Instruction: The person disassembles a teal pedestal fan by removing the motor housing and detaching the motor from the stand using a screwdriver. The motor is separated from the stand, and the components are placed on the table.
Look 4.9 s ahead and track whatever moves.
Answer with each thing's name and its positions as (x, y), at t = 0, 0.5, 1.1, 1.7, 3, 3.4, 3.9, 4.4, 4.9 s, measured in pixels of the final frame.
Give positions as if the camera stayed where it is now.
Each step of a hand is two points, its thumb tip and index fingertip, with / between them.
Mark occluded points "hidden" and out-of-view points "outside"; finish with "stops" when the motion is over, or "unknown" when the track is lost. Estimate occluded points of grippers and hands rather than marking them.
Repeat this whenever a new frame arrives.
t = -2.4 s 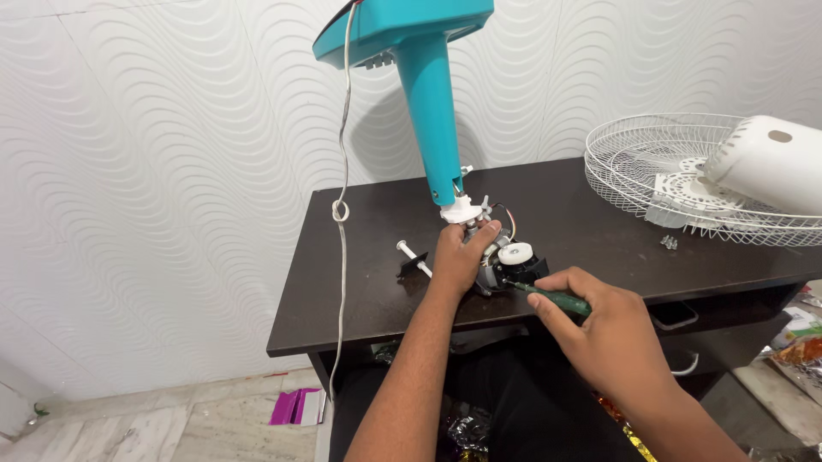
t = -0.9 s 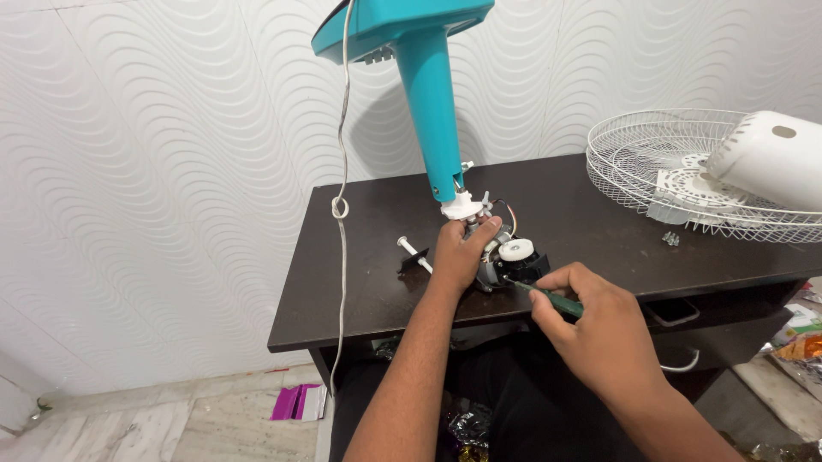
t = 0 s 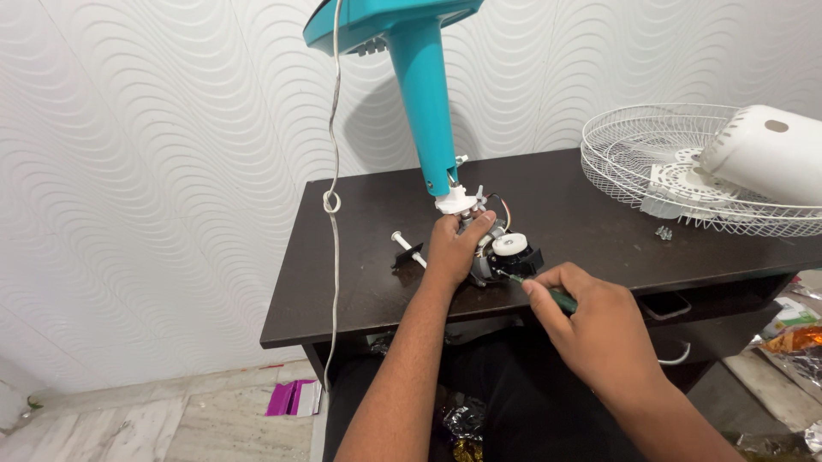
green-handled screwdriver: (547, 291) (543, 292) (546, 292) (550, 289) (545, 282) (580, 279) (520, 285) stops
right hand: (527, 288)/(541, 291) (530, 293)/(537, 279) (529, 287)/(535, 279) (542, 285)/(547, 294) (531, 285)/(540, 279) (557, 278)/(559, 283) (512, 287)/(504, 261) stops

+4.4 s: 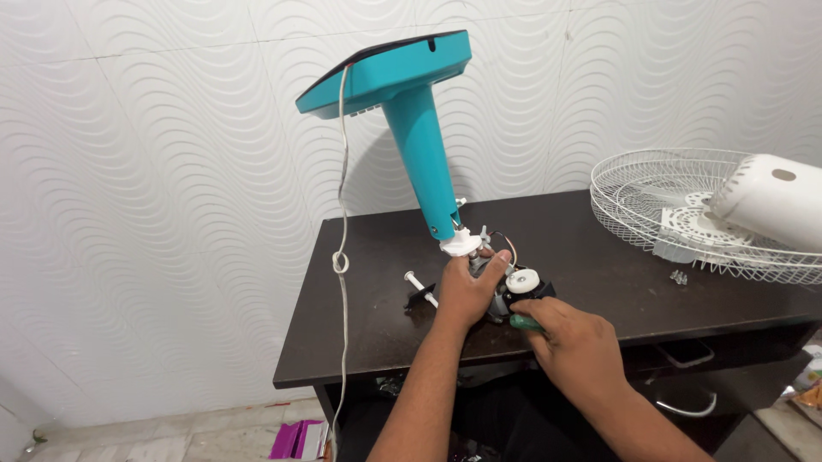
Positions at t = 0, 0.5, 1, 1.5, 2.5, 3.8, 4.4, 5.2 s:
green-handled screwdriver: (527, 322) (526, 323) (531, 318) (536, 324) (568, 275) (574, 254) (561, 269) (561, 269)
right hand: (523, 327)/(517, 307) (520, 327)/(515, 305) (533, 326)/(525, 301) (537, 327)/(527, 300) (551, 274)/(557, 270) (584, 260)/(574, 247) (600, 268)/(595, 255) (638, 311)/(655, 288)

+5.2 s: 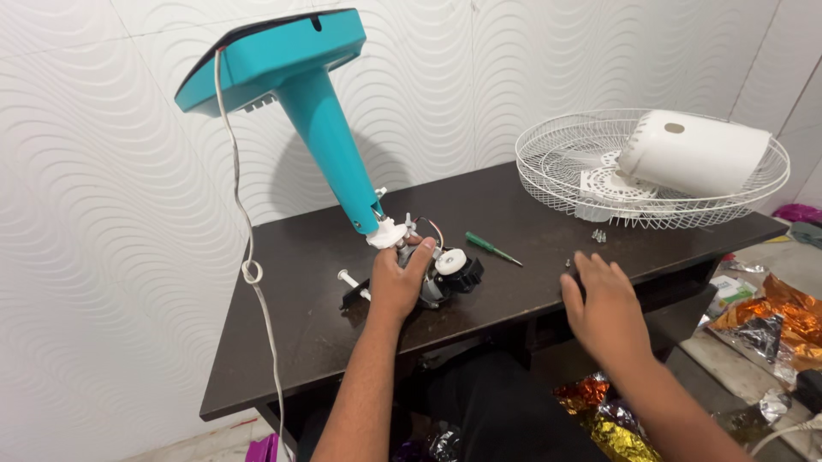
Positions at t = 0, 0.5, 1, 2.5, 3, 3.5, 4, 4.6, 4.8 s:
left hand: (429, 243)/(421, 247) (428, 243)/(421, 248) (427, 245)/(423, 249) (427, 245)/(421, 250) (427, 245)/(421, 250) (427, 246)/(421, 251) (426, 246)/(421, 250) (414, 240)/(419, 253) (407, 241)/(417, 244)
right hand: (566, 277)/(579, 253) (541, 302)/(550, 275) (556, 281)/(566, 260) (566, 273)/(573, 248) (563, 273)/(570, 248) (562, 273)/(571, 246) (562, 272)/(572, 247) (553, 283)/(559, 267) (534, 267)/(548, 264)

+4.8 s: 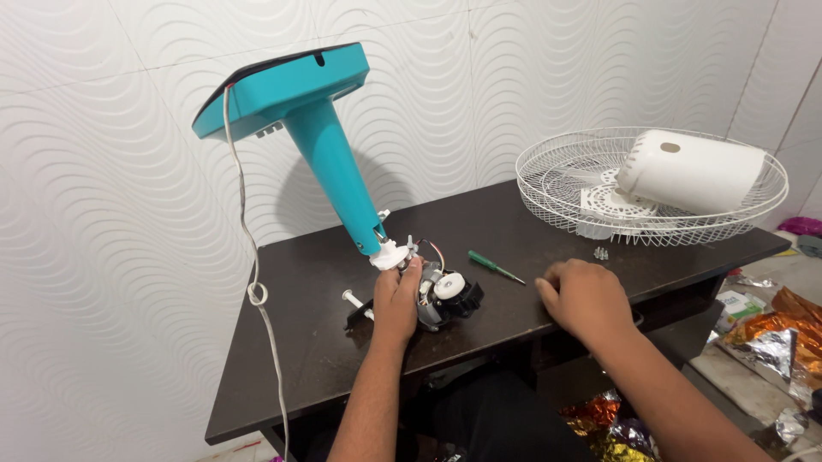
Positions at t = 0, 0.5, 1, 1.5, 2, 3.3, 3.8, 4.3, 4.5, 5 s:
teal fan stand with attached motor: (337, 172) (339, 176) (338, 178) (341, 177) (342, 184) (338, 191) (329, 200) (322, 205) (324, 207) (321, 215)
green-handled screwdriver: (493, 266) (495, 269) (496, 268) (511, 258) (537, 249) (506, 271) (489, 266) (480, 263) stops
left hand: (413, 260)/(423, 262) (417, 261)/(424, 268) (435, 264)/(422, 266) (444, 283)/(437, 260) (463, 295)/(435, 264) (462, 284)/(430, 255) (452, 281)/(407, 260) (444, 273)/(404, 266) (441, 273)/(410, 274) (425, 268)/(387, 249)
right hand: (539, 285)/(553, 281) (526, 275)/(533, 279) (507, 280)/(510, 271) (525, 268)/(530, 269) (532, 262)/(542, 258) (457, 270)/(470, 254) (446, 268)/(464, 251) (439, 266)/(461, 244) (440, 264)/(461, 241) (437, 263)/(461, 237)

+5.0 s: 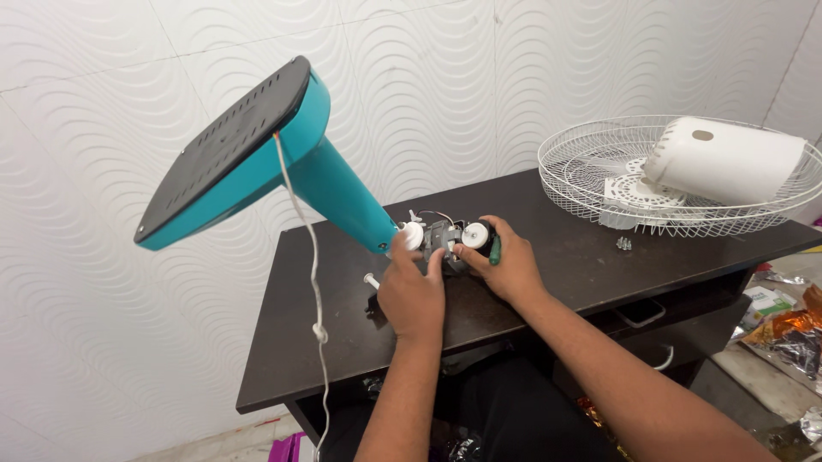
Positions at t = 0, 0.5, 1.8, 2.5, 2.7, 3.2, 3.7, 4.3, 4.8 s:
teal fan stand with attached motor: (337, 196) (330, 223) (345, 252) (345, 292) (351, 300) (361, 310) (366, 315) stops
green-handled screwdriver: (495, 248) (492, 248) (494, 245) (489, 249) (487, 239) (492, 247) (505, 249) (505, 269) (514, 278)
left hand: (441, 252)/(402, 232) (441, 253)/(390, 221) (396, 295)/(372, 280) (506, 309)/(461, 308) (493, 260)/(470, 261) (457, 262)/(454, 230) (455, 268)/(451, 252) (454, 270)/(460, 243) (455, 266)/(462, 245)
right hand: (453, 247)/(477, 221) (455, 252)/(481, 216) (458, 253)/(477, 211) (454, 258)/(472, 208) (465, 247)/(465, 199) (463, 265)/(481, 200) (505, 250)/(499, 219) (488, 270)/(490, 263) (507, 276)/(506, 267)

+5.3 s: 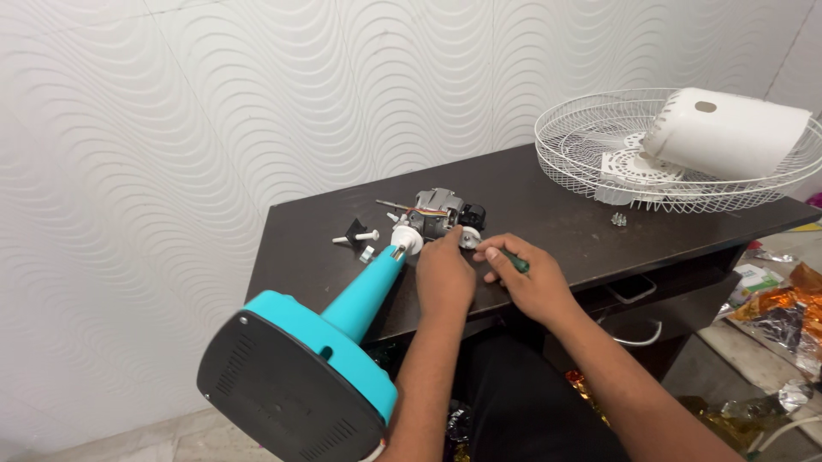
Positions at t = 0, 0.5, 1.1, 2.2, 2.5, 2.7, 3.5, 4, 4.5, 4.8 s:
teal fan stand with attached motor: (363, 296) (357, 309) (261, 377) (435, 377) (441, 381) (442, 379) (440, 381) (434, 385) (430, 382) (428, 381)
green-handled screwdriver: (506, 255) (512, 261) (496, 261) (481, 258) (478, 257) (476, 260) (469, 256) (455, 262) (447, 259) (446, 258)
left hand: (461, 253)/(458, 229) (491, 221)/(484, 219) (436, 230)/(455, 191) (465, 232)/(443, 209) (453, 230)/(434, 204) (449, 229)/(433, 202) (439, 234)/(426, 202) (428, 234)/(414, 206) (419, 234)/(402, 210) (419, 234)/(401, 210)
right hand: (491, 252)/(480, 251) (486, 256)/(484, 256) (480, 261)/(471, 250) (479, 267)/(471, 244) (477, 266)/(481, 253) (477, 267)/(481, 257) (478, 261)/(478, 263) (463, 264)/(465, 269) (457, 263)/(454, 268) (454, 263)/(454, 269)

